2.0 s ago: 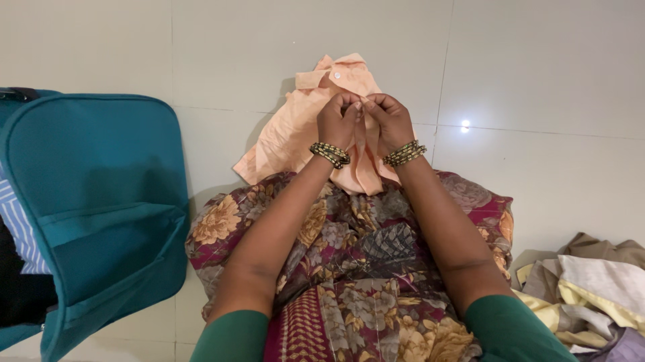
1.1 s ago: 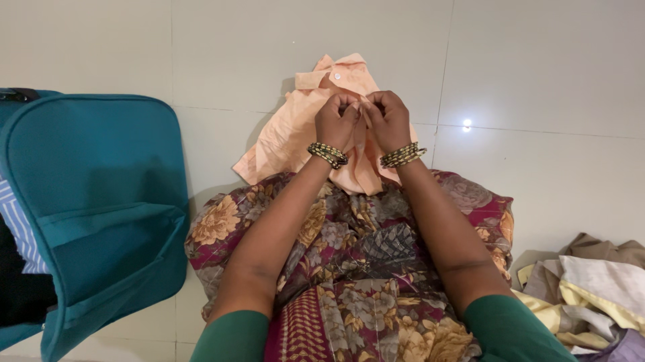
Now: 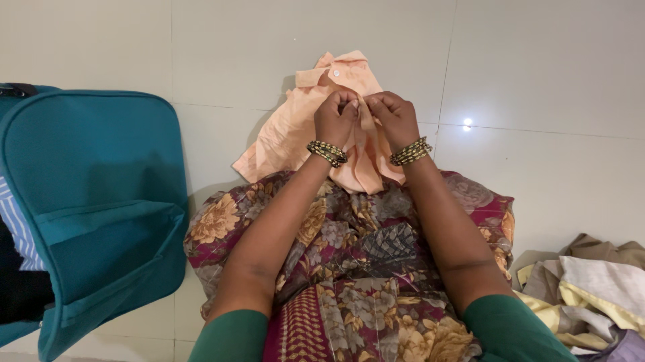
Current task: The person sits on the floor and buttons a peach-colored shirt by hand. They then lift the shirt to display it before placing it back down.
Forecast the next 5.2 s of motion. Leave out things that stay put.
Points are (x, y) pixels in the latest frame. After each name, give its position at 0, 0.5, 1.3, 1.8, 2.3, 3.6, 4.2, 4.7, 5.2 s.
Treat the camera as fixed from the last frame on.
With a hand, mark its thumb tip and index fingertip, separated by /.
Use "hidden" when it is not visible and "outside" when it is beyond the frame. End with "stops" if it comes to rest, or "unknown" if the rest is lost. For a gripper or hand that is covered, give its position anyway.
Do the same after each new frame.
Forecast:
left hand: (354, 102)/(355, 102) (356, 100)/(357, 102) (354, 102)/(343, 104) (351, 101)/(333, 108) (352, 102)/(338, 110) (345, 99)/(332, 102) (331, 85)/(325, 81) (355, 110)/(353, 101) (351, 118)/(346, 113)
right hand: (372, 102)/(365, 103) (364, 104)/(368, 102) (361, 109)/(366, 107) (357, 109)/(361, 108) (361, 104)/(362, 106) (365, 100)/(362, 97) (356, 114)/(359, 100) (360, 112)/(364, 84) (355, 113)/(357, 105)

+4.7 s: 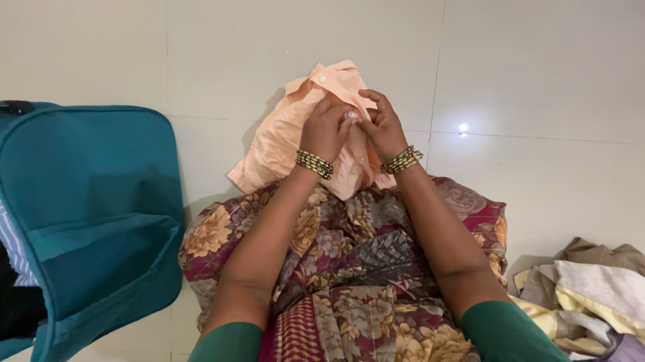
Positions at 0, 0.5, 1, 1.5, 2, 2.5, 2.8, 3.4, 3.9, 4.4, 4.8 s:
peach collared shirt: (313, 133) (317, 139) (314, 140) (317, 116) (317, 132) (339, 102) (346, 110) stops
left hand: (352, 119)/(350, 110) (349, 126)/(343, 122) (342, 132)/(334, 131) (339, 128)/(337, 126) (344, 103)/(345, 103) (342, 138)/(334, 141) (348, 127)/(346, 127) (349, 117)/(349, 116) (347, 116)/(348, 116) (346, 113)/(347, 114) (343, 113)/(345, 113)
right hand: (357, 120)/(361, 92) (353, 121)/(354, 113) (361, 127)/(362, 123) (354, 132)/(360, 131) (351, 113)/(358, 113) (354, 132)/(360, 132) (353, 124)/(360, 125) (356, 116)/(361, 116) (355, 116)/(359, 115) stops

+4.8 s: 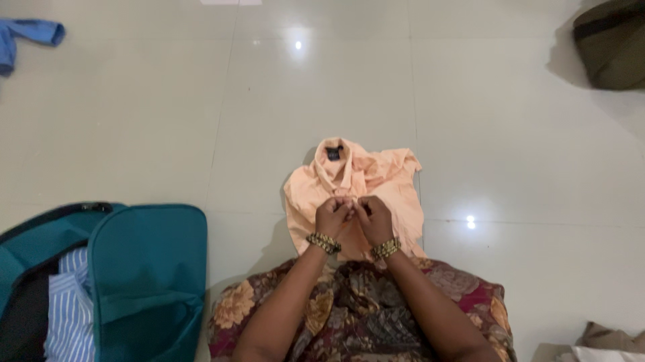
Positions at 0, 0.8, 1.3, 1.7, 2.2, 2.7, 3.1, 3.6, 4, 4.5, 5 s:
peach collared shirt: (353, 197) (351, 184) stops
left hand: (349, 202)/(350, 203) (350, 191)/(351, 191) (350, 191)/(351, 190) (349, 190)/(351, 187) (354, 195)/(353, 192) (352, 194)/(347, 193) (352, 192)/(346, 190) (354, 191)/(349, 189) (348, 190)/(341, 193) stops
right hand: (357, 205)/(360, 203) (364, 191)/(363, 191) (359, 194)/(361, 193) (362, 195)/(360, 193) (358, 197)/(362, 196) (356, 199)/(360, 197) (356, 198)/(360, 197) (359, 198)/(363, 195) (356, 198)/(360, 196) (359, 194)/(361, 196) (365, 192)/(363, 195)

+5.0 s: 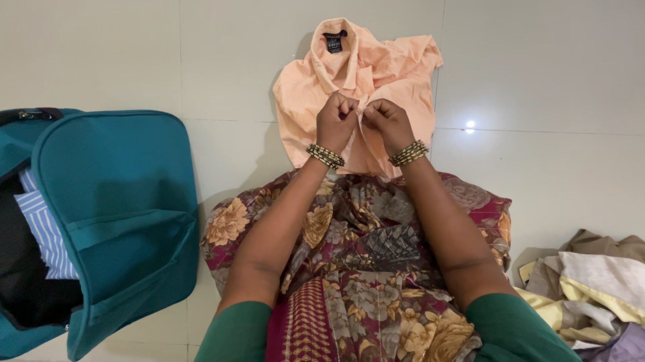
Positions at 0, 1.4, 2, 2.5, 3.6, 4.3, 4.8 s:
peach collared shirt: (356, 99) (351, 92) (331, 110) (329, 109) stops
left hand: (357, 111)/(344, 112) (327, 81)/(317, 85) (327, 89)/(323, 77) (345, 112)/(346, 113) (355, 126)/(357, 124) (354, 108)/(351, 105) (358, 109)/(356, 112)
right hand: (369, 110)/(366, 114) (349, 131)/(358, 100) (371, 116)/(363, 108) (377, 112)/(366, 104) (387, 107)/(389, 108) (376, 104)/(379, 109) (375, 103)/(382, 104)

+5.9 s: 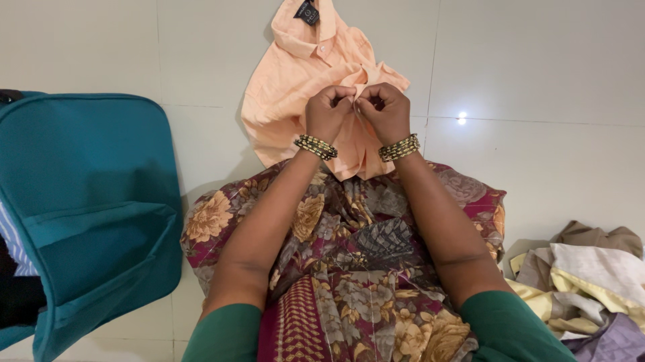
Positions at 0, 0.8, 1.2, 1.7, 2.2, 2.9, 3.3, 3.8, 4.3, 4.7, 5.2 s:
left hand: (350, 97)/(353, 91) (349, 95)/(346, 90) (347, 92)/(338, 91) (347, 90)/(335, 90) (351, 91)/(335, 93) (348, 91)/(334, 89) (329, 77)/(316, 76) (340, 107)/(340, 104) (343, 112)/(339, 97) (340, 115)/(337, 102) (345, 102)/(338, 94)
right hand: (360, 99)/(364, 100) (357, 100)/(361, 97) (355, 99)/(360, 99) (355, 95)/(360, 95) (362, 92)/(361, 95) (366, 89)/(363, 93) (345, 122)/(353, 102) (367, 89)/(358, 91) (364, 95)/(356, 93) (351, 120)/(358, 112) (373, 92)/(375, 91)

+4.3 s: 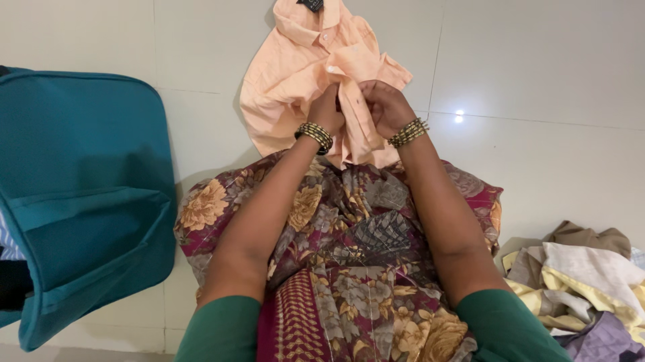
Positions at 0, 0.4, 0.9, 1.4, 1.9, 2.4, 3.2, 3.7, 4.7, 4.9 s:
left hand: (344, 108)/(341, 93) (341, 111)/(338, 98) (348, 98)/(341, 89) (360, 94)/(352, 91) (355, 86)/(352, 84) (354, 85)/(352, 83) (356, 87)/(353, 84) (349, 86)/(344, 81) (350, 82)/(337, 85) (351, 81)/(335, 86)
right hand: (366, 91)/(359, 89) (352, 116)/(359, 108) (376, 88)/(378, 88) (381, 82)/(390, 86) (366, 88)/(372, 87) (370, 88)/(365, 88) (363, 92)/(366, 88) stops

